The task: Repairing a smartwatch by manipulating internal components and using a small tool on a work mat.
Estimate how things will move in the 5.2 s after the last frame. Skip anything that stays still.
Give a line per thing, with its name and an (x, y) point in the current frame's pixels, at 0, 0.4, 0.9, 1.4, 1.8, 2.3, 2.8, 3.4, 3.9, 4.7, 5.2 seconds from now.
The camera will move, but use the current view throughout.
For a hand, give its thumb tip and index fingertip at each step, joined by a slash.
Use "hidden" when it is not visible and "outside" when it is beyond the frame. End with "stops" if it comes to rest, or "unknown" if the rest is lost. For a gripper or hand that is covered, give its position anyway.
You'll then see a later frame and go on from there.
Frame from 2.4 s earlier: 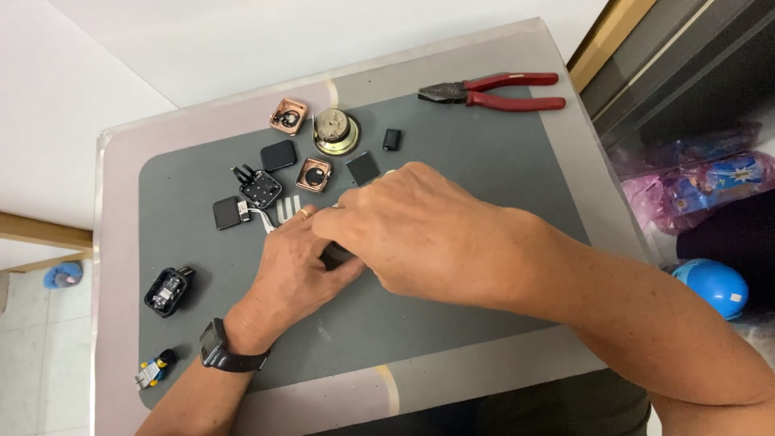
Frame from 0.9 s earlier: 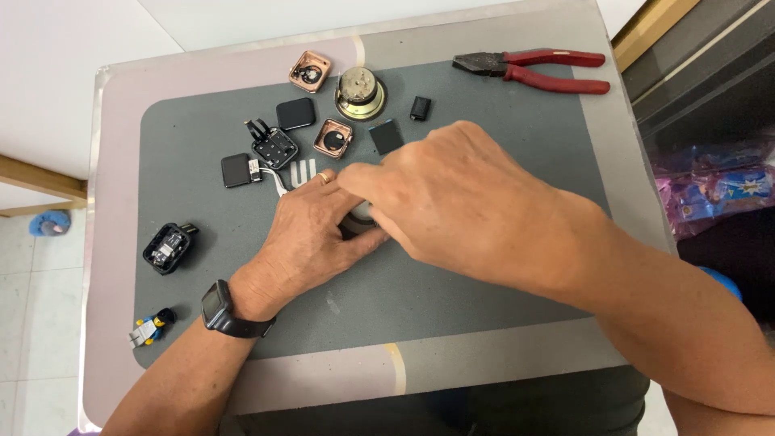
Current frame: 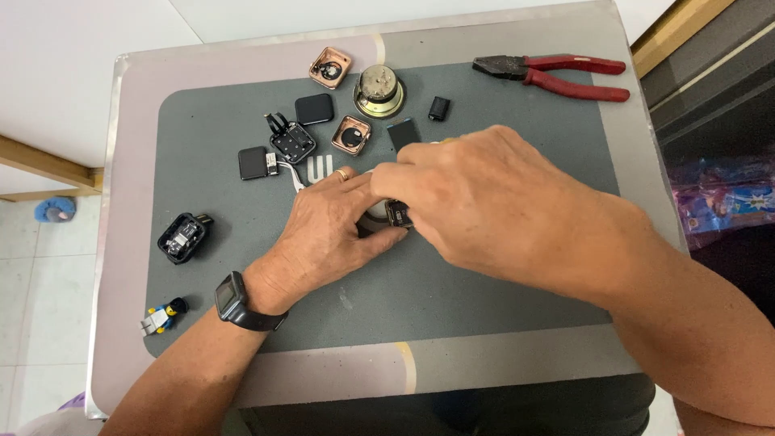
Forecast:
small black precision screwdriver: hidden hidden hidden hidden hidden hidden (514, 201) (464, 201) (424, 204) stops
opened smartwatch body with black internals: (397, 213) (397, 216) (393, 217) (396, 217) (394, 217) (391, 216) (486, 216) (442, 220) (405, 219) stops
left hand: (399, 224)/(397, 197) (402, 226)/(391, 202) (404, 222)/(402, 196) (400, 226)/(395, 202) (403, 222)/(397, 197) (394, 230)/(396, 199) (484, 233)/(495, 187) (447, 235)/(454, 184) (401, 234)/(411, 187) (403, 232)/(415, 179) (404, 231)/(406, 194)
right hand: (425, 197)/(404, 201) (422, 200)/(401, 205) (403, 192)/(440, 210) (422, 199)/(406, 207) (413, 189)/(426, 205) (426, 193)/(374, 179) (513, 217)/(478, 177) (446, 206)/(440, 177) (427, 196)/(380, 168) (415, 193)/(390, 171) (430, 202)/(376, 166)

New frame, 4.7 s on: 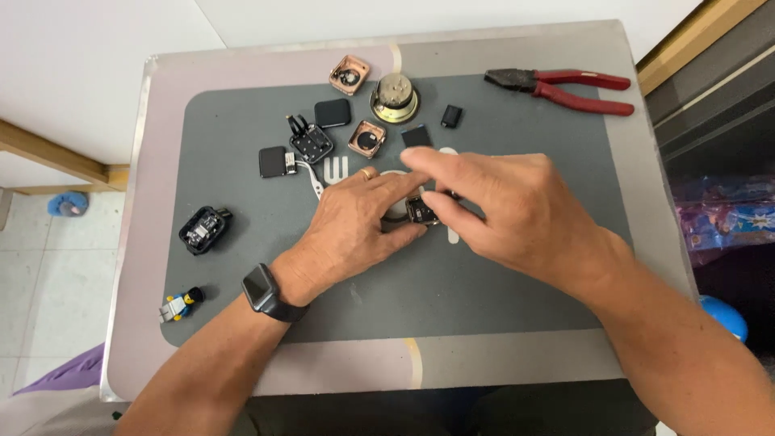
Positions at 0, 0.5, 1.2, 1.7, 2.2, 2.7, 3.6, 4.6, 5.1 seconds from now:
black smartphone: hidden hidden hidden hidden hidden hidden (77, 158) (304, 303) (311, 298)
small black precision screwdriver: (448, 195) (448, 195) hidden hidden hidden hidden (464, 196) (461, 202) (468, 188)
left hand: (419, 225)/(433, 174) (419, 223)/(423, 188) (420, 225)/(426, 183) (420, 224)/(422, 189) (422, 225)/(430, 177) (422, 223)/(426, 192) unknown
right hand: (435, 183)/(415, 160) (449, 191)/(403, 153) (440, 172)/(420, 166) (443, 186)/(404, 165) (442, 175)/(423, 159) (444, 182)/(415, 158) (457, 190)/(419, 147) (445, 193)/(413, 167) (455, 177)/(421, 155)

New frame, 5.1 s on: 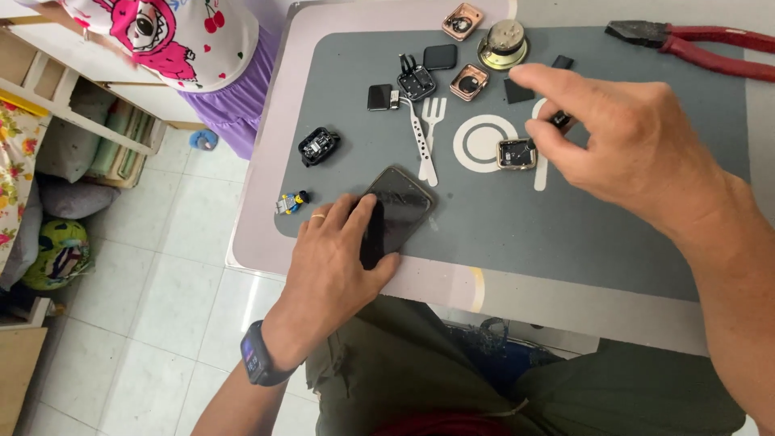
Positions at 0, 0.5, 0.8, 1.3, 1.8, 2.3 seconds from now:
black smartphone: (390, 214) (393, 213) (381, 228) (302, 71) (301, 84) (301, 84)
small black precision screwdriver: (559, 121) (557, 125) (556, 124) (555, 119) (563, 113) (544, 110)
left hand: (391, 255)/(370, 197) (400, 246)/(381, 191) (373, 274)/(367, 187) (304, 95)/(275, 12) (268, 2)/outside (489, 182)/(491, 117)
right hand: (548, 113)/(518, 82) (549, 113)/(514, 79) (549, 113)/(518, 74) (555, 124)/(515, 72) (542, 121)/(525, 69) (526, 110)/(496, 67)

